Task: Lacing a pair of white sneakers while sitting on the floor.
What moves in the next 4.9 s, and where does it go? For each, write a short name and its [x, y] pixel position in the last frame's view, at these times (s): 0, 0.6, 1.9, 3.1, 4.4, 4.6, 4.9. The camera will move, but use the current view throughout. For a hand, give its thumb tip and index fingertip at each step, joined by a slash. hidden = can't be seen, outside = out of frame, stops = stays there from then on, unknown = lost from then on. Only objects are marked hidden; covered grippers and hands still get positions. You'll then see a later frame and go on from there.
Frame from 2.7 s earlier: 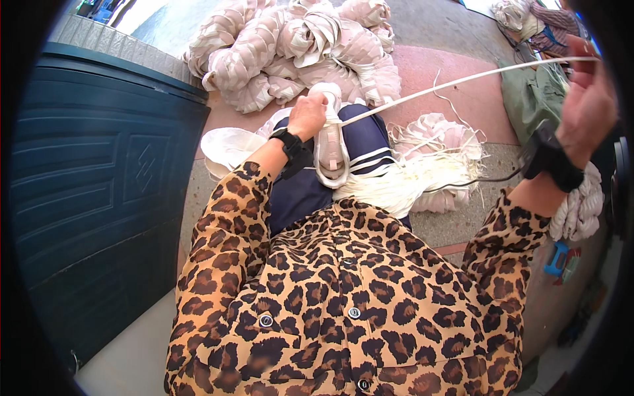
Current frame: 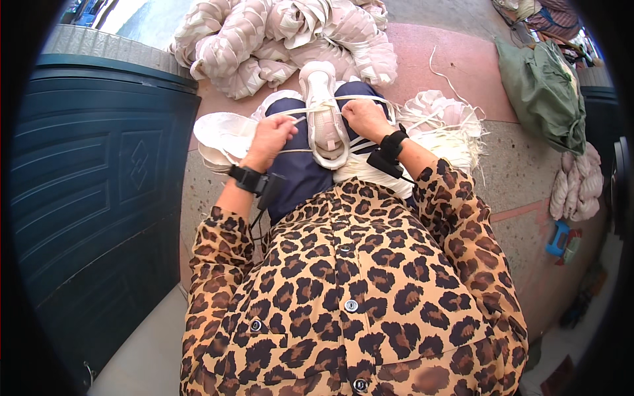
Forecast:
flat white shoelace: [319, 108] [322, 105] [339, 92] [402, 75] [339, 105] [322, 106] [321, 105]
left hand: [290, 121]/[295, 121] [305, 116]/[304, 118] [330, 91]/[326, 86] [333, 109]/[335, 106] [308, 107]/[312, 94] [304, 106]/[308, 91] [301, 115]/[308, 107]
right hand: [348, 111]/[347, 114] [340, 111]/[344, 109] [341, 114]/[341, 111] [520, 24]/[504, 20] [373, 71]/[369, 73] [325, 116]/[329, 120] [325, 114]/[324, 114]

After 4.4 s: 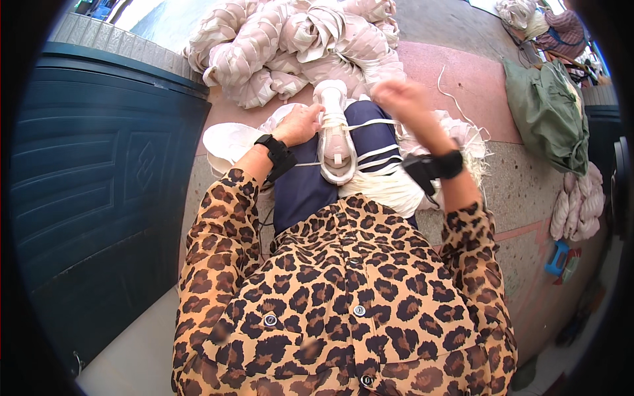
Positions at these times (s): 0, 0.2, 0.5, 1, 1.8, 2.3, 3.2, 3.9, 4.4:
flat white shoelace: [347, 123] [330, 123] [329, 121] [322, 120] [424, 125] [346, 124] [330, 118] [332, 120] [335, 121]
left hand: [316, 123]/[320, 111] [311, 121]/[316, 108] [308, 131]/[316, 123] [293, 122]/[292, 118] [320, 117]/[322, 118] [298, 91]/[302, 102] [328, 132]/[325, 130] [326, 129]/[320, 131] [336, 130]/[332, 132]
right hand: [381, 92]/[377, 93] [332, 133]/[336, 137] [332, 131]/[331, 131] [337, 133]/[338, 132] [566, 143]/[559, 158] [483, 83]/[472, 84] [354, 137]/[355, 137] stops

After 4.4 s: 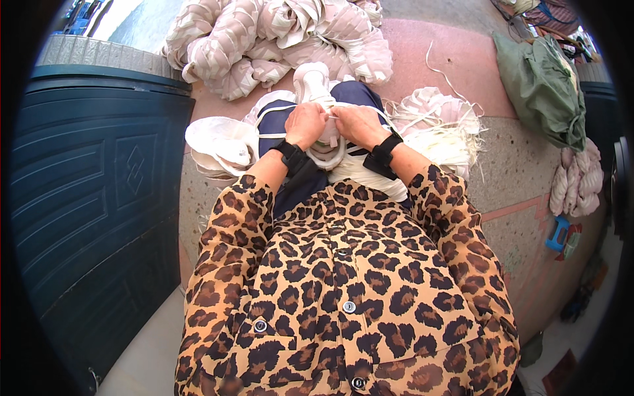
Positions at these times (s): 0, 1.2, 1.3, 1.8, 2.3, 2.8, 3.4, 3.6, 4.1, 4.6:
flat white shoelace: [323, 107] [320, 106] [321, 104] [306, 93] [316, 106] [315, 107] [316, 109] [316, 108] [316, 114] [316, 117]
left hand: [324, 116]/[321, 118] [315, 56]/[321, 55] [307, 32]/[315, 31] outside [302, 117]/[302, 110] [305, 129]/[307, 120] [308, 124]/[312, 119] [314, 118]/[311, 119] [149, 131]/[153, 140] [137, 130]/[137, 137]
right hand: [340, 120]/[340, 120] [353, 61]/[348, 72] [355, 60]/[352, 70] [338, 113]/[337, 114] [332, 108]/[331, 105] [327, 113]/[322, 104] [320, 117]/[317, 108] [321, 120]/[321, 113] [416, 43]/[412, 51] [499, 81]/[492, 78]

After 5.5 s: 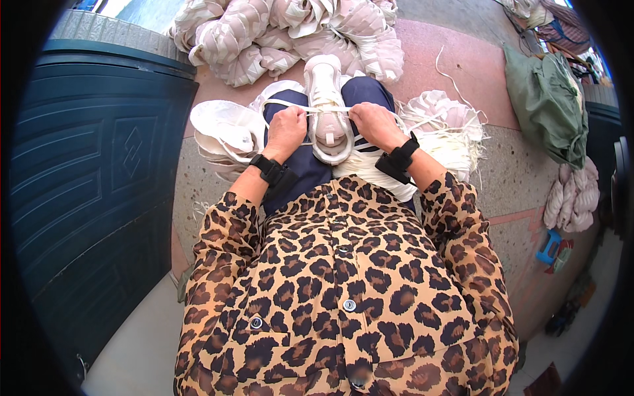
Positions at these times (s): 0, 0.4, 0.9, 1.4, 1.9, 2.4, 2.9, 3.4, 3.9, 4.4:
flat white shoelace: [327, 108] [326, 107] [327, 104] [327, 106] [337, 104] [333, 92] [364, 100] [336, 109] [319, 105] [323, 109]
left hand: [304, 112]/[301, 114] [304, 112]/[302, 114] [311, 109]/[307, 110] [314, 116]/[311, 118] [327, 88]/[325, 85] [339, 66]/[331, 54] [358, 79]/[350, 72] [309, 103]/[309, 101] [299, 100]/[298, 88] [287, 102]/[286, 98]
right hand: [356, 115]/[356, 117] [354, 109]/[355, 109] [350, 114]/[352, 113] [346, 118]/[351, 117] [348, 116]/[354, 113] [347, 118]/[347, 116] [403, 72]/[398, 71] [369, 81]/[363, 91] [322, 121]/[324, 119] [340, 139]/[343, 138]

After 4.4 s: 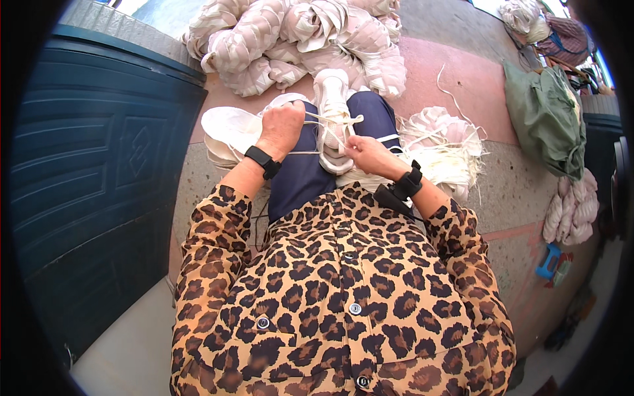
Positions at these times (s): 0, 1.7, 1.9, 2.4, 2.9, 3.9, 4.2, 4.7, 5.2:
flat white shoelace: [331, 121] [343, 122] [364, 123] [345, 99] [347, 117] [333, 123] [328, 123] [328, 116] [330, 114]
left hand: [296, 111]/[294, 108] [309, 116]/[310, 119] [314, 115]/[316, 116] [349, 140]/[351, 137] [257, 85]/[269, 84] [304, 143]/[306, 138] [310, 137]/[308, 136] [319, 136]/[317, 135] [313, 134]/[314, 130]
right hand: [346, 150]/[348, 150] [405, 110]/[406, 129] [423, 93]/[439, 120] [374, 55]/[362, 69] [421, 70]/[411, 74] [353, 132]/[354, 132] [354, 128]/[358, 128] [350, 133]/[359, 132] [358, 128]/[359, 127]

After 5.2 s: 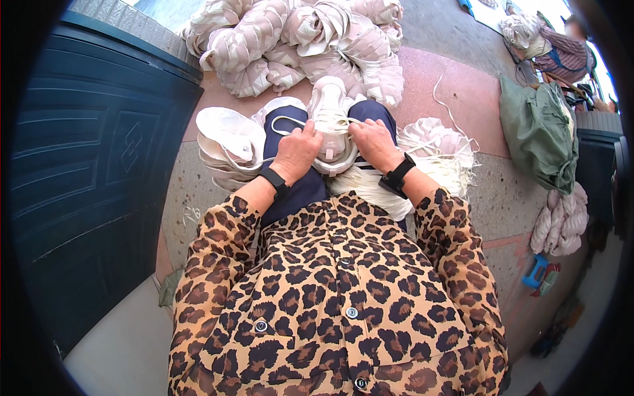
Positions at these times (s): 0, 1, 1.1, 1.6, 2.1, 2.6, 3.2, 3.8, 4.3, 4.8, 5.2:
pink and white sneaker upper: [231, 133] [231, 136] [231, 136] [254, 109] [274, 107] [330, 123] [337, 128] [332, 124] [339, 120] stops
flat white shoelace: hidden hidden hidden [492, 68] [379, 162] [385, 149] [396, 127] [351, 153] [318, 179] [347, 162] [332, 134]
white shoe tongue piece: hidden hidden hidden hidden [228, 122] [237, 94] hidden hidden hidden hidden hidden
left hand: [312, 140]/[312, 136] [206, 128]/[194, 122] [203, 133]/[194, 130] [233, 76]/[227, 56] [235, 128]/[237, 124] [272, 120]/[266, 108] [326, 176]/[336, 167] [325, 167]/[332, 161] [339, 158]/[345, 154] [342, 147]/[352, 149] [317, 112]/[345, 124]
right hand: [356, 137]/[357, 136] [363, 161]/[366, 155] [364, 158]/[368, 153] [451, 93]/[439, 87] [280, 138]/[283, 136] [360, 119]/[357, 125] [435, 116]/[417, 121] [347, 167]/[338, 169] [350, 166]/[346, 179] [353, 171]/[348, 172] [342, 154]/[329, 136]

